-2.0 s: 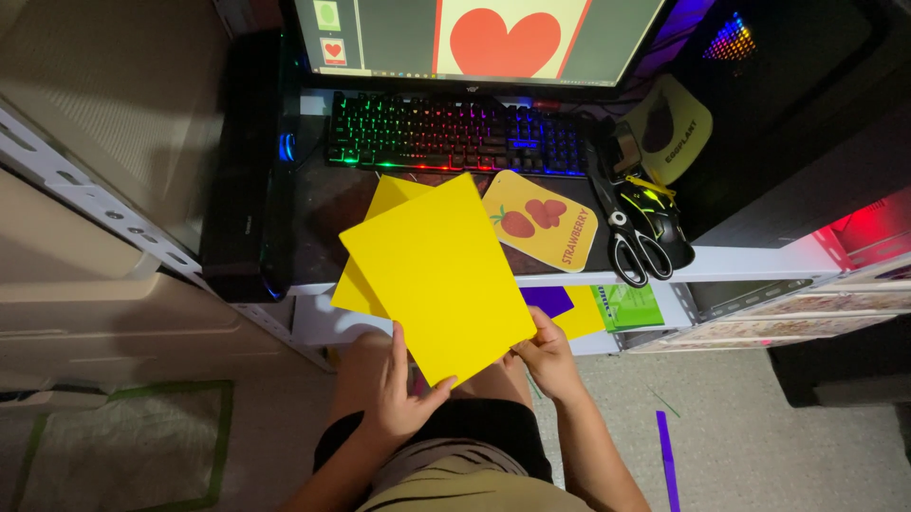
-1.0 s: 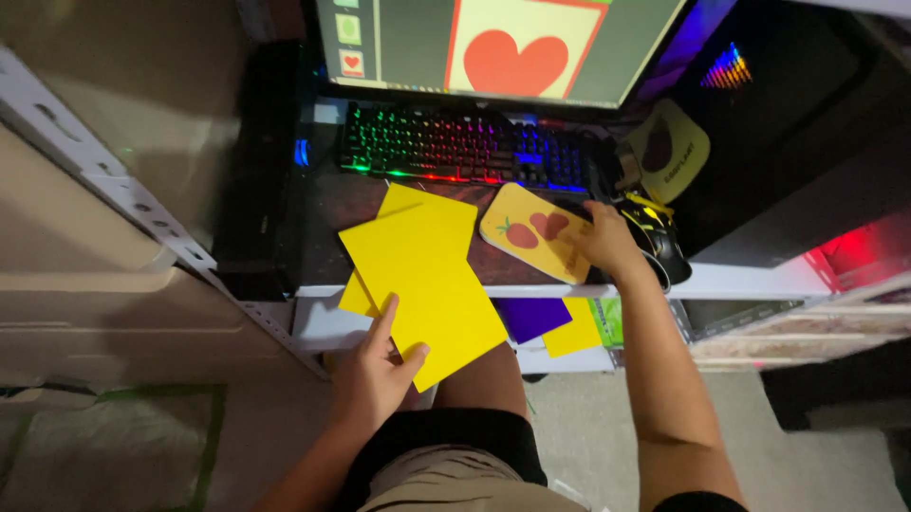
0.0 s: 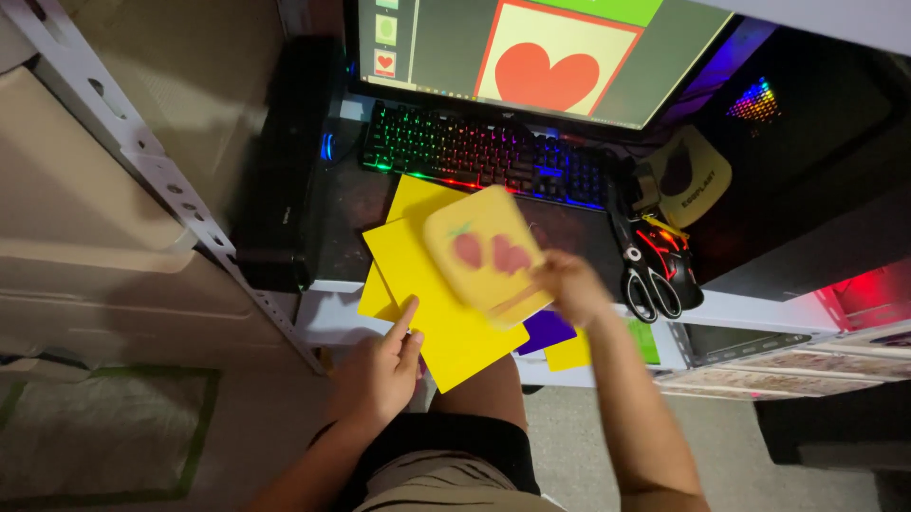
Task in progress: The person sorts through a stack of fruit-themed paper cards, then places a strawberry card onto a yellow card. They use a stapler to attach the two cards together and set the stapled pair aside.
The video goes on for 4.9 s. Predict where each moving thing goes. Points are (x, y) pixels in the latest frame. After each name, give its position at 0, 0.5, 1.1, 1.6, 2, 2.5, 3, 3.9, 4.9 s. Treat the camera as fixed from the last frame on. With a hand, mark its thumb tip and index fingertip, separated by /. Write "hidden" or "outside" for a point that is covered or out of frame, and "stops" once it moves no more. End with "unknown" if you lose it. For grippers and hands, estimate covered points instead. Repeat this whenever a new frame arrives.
folded yellow card cover: (438, 306) (435, 292) (436, 292) (434, 284) (426, 287) (467, 319) (486, 306) (418, 295) (286, 260)
stack of fruit cards with strawberry picture: (488, 256) (444, 289) (441, 280) (496, 257) (558, 265) (566, 265) stops
left hand: (410, 337)/(407, 299) (415, 335)/(386, 292) (411, 339)/(383, 292) (401, 335)/(371, 288) (372, 328)/(359, 286) (402, 345)/(404, 309) (422, 354)/(399, 301) (365, 334)/(346, 312) (242, 334)/(204, 322)
right hand: (530, 278)/(526, 265) (480, 311)/(480, 267) (477, 303)/(478, 261) (536, 278)/(541, 244) (591, 276)/(611, 256) (520, 309)/(522, 314) (538, 314)/(542, 317) (638, 317)/(654, 291) (652, 186)/(668, 185)

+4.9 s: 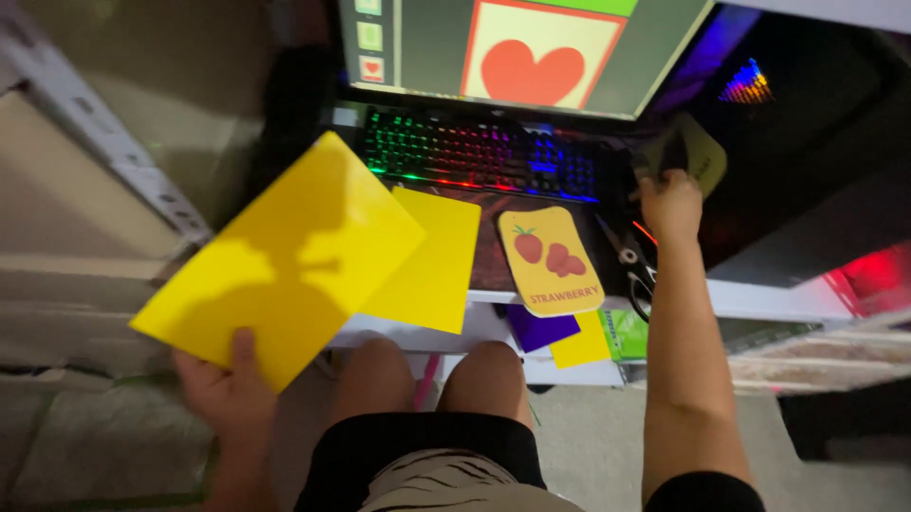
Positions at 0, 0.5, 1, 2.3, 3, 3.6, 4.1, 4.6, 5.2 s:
folded yellow card cover: (280, 262) (351, 273) (379, 287) (403, 310) (407, 310) (423, 313) (449, 315) (461, 337) (465, 381)
black two-hole punch: (641, 174) (654, 172) (623, 211) (536, 276) (527, 277) (533, 280) (529, 255) (527, 260) (503, 292)
left hand: (239, 334)/(204, 323) (294, 331)/(270, 306) (323, 334)/(305, 318) (341, 346)/(321, 318) (347, 351)/(323, 320) (356, 359)/(331, 326) (398, 376)/(376, 336) (426, 412)/(427, 389) (435, 339)/(432, 306)
right hand: (646, 177)/(663, 175) (656, 174)/(666, 181) (628, 216)/(634, 225) (543, 296)/(540, 263) (528, 300)/(530, 262) (540, 287)/(524, 256) (543, 254)/(526, 226) (524, 293)/(520, 233) (509, 324)/(489, 262)

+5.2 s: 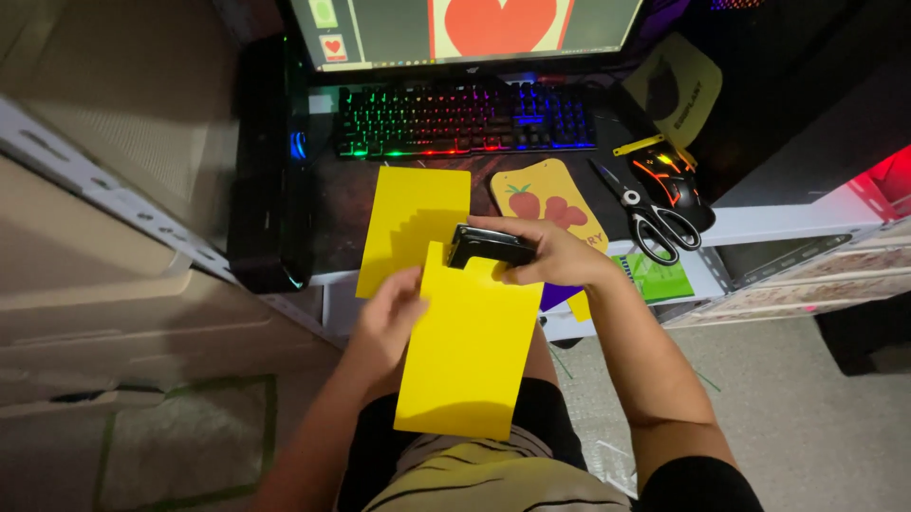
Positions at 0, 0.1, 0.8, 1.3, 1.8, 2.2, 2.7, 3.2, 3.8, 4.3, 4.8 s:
folded yellow card cover: (467, 341) (467, 347) (466, 320) (460, 319) (447, 318) (443, 315) (439, 317) (440, 315) stops
black two-hole punch: (491, 247) (487, 252) (467, 239) (463, 237) (446, 232) (437, 233) (435, 232) (433, 229) (427, 218) (422, 223) (420, 229)
left hand: (431, 305)/(425, 273) (437, 266)/(437, 255) (418, 252)/(418, 250) (414, 246)/(411, 247) (391, 228)/(401, 220) (428, 225)/(424, 212) (426, 226)/(423, 213) (425, 229)/(422, 215) (390, 244)/(419, 197) (421, 213)/(419, 205) (462, 208)/(432, 226)
right hand: (503, 279)/(472, 220) (498, 284)/(466, 226) (503, 255)/(518, 254) (504, 243)/(509, 252) (488, 237)/(492, 246) (490, 236)/(490, 244) (481, 236)/(484, 242) (480, 232)/(482, 238) (483, 218)/(485, 224) (478, 217)/(477, 224) (468, 218)/(467, 228)

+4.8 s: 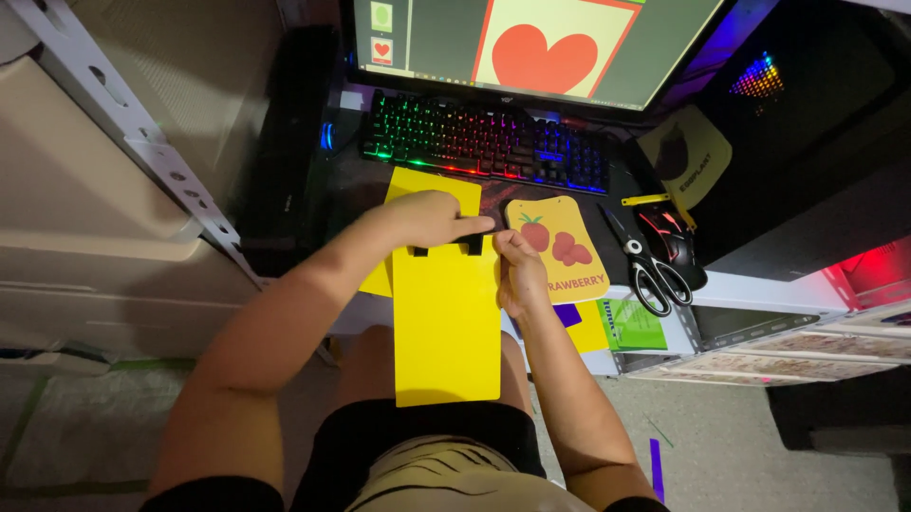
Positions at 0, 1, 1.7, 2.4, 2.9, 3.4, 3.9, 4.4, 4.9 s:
folded yellow card cover: (447, 320) (458, 322) (441, 312) (452, 309) (474, 284) (484, 297) (485, 294) (480, 286) (477, 248)
stack of fruit cards with strawberry picture: (557, 249) (557, 249) (557, 249) (557, 249) (557, 249) (603, 251) (628, 285) (617, 292) (545, 310)
black two-hole punch: (448, 239) (453, 237) (434, 193) (393, 190) stops
left hand: (495, 226)/(456, 238) (496, 210)/(456, 229) (499, 190)/(452, 196) (458, 238)/(454, 232) (421, 213)/(431, 202) (435, 287)/(450, 259) (510, 359)/(478, 272) (514, 311)/(506, 311) (474, 180)/(452, 189)
right hand: (494, 237)/(492, 246) (497, 237)/(497, 242) (495, 238)/(495, 243) (517, 246)/(514, 256) (588, 288)/(569, 297) (620, 292)/(619, 289) (648, 322)/(645, 316) (635, 340)/(636, 320) (584, 348)/(580, 335)

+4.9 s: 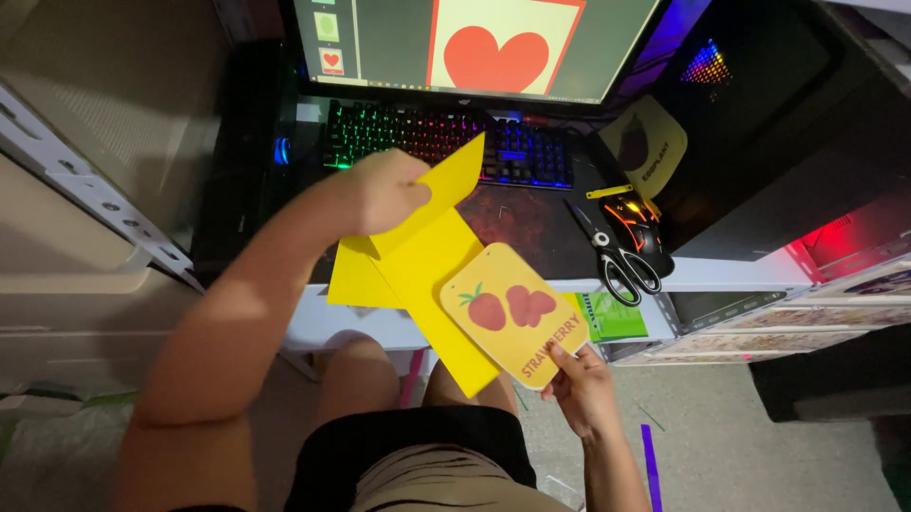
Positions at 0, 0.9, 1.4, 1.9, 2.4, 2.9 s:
folded yellow card cover: (430, 260) (425, 229) (462, 260) (485, 275) (494, 286) (502, 293)
stack of fruit cards with strawberry picture: (514, 313) (470, 283) (483, 297) (466, 319) hidden hidden
left hand: (421, 192)/(399, 202) (424, 147)/(423, 137) (386, 266)/(400, 227) (398, 274)/(414, 234) (416, 263)/(427, 227) (428, 311)/(423, 238)
right hand: (552, 349)/(548, 335) (503, 314)/(497, 311) (506, 309)/(496, 305) (516, 304)/(499, 300) (525, 311)/(513, 307) (531, 318)/(525, 313)

